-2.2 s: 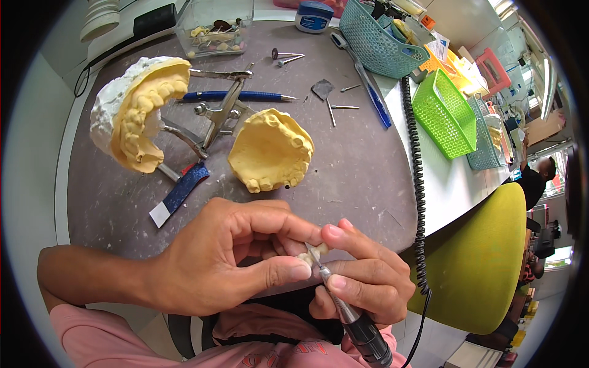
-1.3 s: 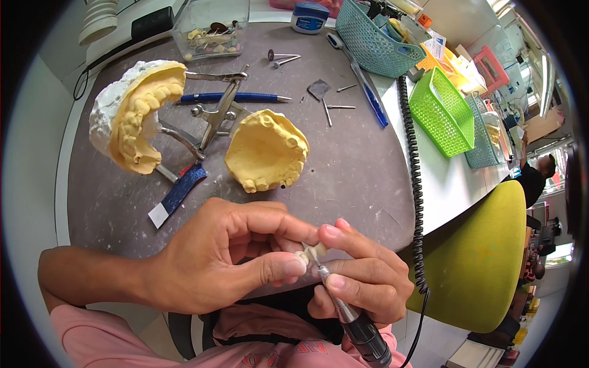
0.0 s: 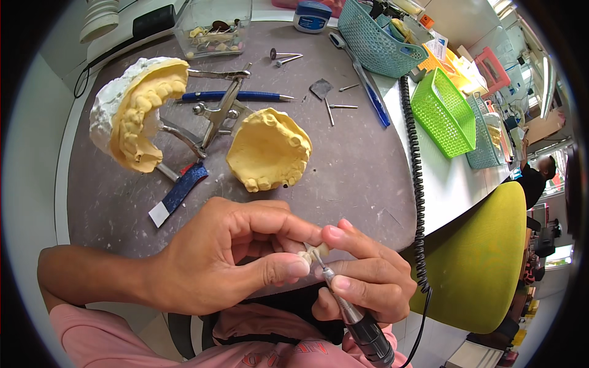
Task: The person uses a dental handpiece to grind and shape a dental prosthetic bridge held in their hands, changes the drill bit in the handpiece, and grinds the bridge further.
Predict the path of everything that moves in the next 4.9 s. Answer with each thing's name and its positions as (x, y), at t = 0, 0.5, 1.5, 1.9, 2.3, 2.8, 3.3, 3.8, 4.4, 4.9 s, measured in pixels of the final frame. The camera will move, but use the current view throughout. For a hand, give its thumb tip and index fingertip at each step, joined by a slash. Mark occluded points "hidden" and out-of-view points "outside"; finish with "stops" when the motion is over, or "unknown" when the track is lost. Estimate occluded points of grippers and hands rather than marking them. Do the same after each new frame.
left hand: (302, 269)/(323, 240) (302, 271)/(321, 241) (301, 274)/(315, 247) (299, 277)/(315, 250) (299, 278)/(316, 249) (300, 273)/(318, 247) (300, 270)/(317, 245) (304, 271)/(321, 243) stops

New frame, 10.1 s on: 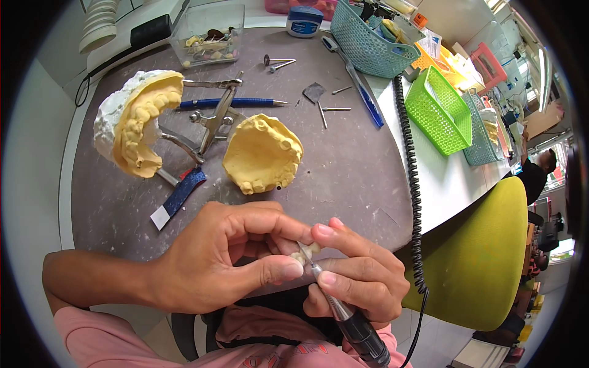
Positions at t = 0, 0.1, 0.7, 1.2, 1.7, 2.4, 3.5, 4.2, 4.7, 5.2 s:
left hand: (298, 276)/(312, 242) (295, 275)/(311, 242) (293, 266)/(315, 240) (293, 265)/(314, 240) (292, 267)/(314, 243) (294, 269)/(313, 240) (293, 273)/(309, 245) (295, 271)/(311, 245) (293, 275)/(310, 247) (295, 279)/(311, 246)

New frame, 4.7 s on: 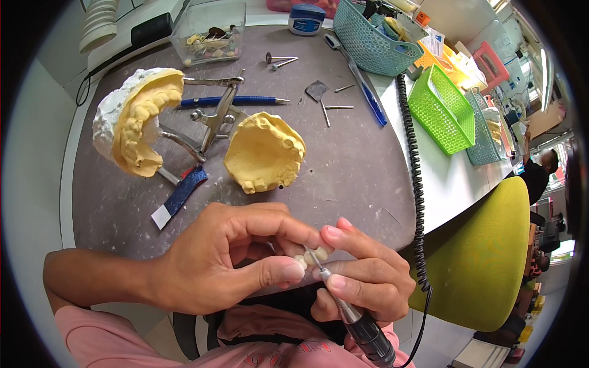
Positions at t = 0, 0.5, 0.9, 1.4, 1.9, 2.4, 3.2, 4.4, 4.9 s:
left hand: (296, 275)/(313, 247) (298, 279)/(314, 246) (297, 278)/(314, 246) (300, 278)/(316, 244) (299, 271)/(315, 243) (303, 276)/(315, 243) (299, 265)/(313, 241) (300, 258)/(311, 240) (301, 258)/(311, 236)

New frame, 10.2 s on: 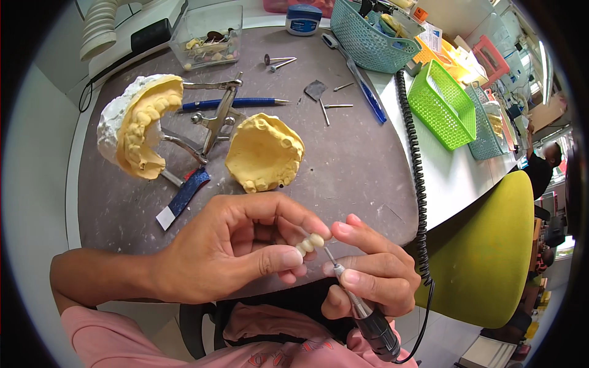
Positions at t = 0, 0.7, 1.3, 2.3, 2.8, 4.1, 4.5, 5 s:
small ivory dental bridge: (308, 245) (300, 239) (301, 240) (302, 234) (305, 232) (300, 247) (295, 227) hidden
black and silver corded dental handpiece: (366, 316) (375, 311) (371, 311) (376, 310) hidden (392, 308) (458, 257) (434, 243)
metal articulator with yellow dental casts: (207, 137) (207, 137) (207, 137) (207, 137) (207, 137) (207, 137) (207, 137) (210, 99)
left hand: (300, 262)/(316, 233) (298, 257)/(301, 237) (295, 258)/(298, 235) (297, 255)/(300, 232) (302, 252)/(308, 229) (297, 262)/(311, 242) (285, 238)/(292, 232) (290, 153)/(293, 140)

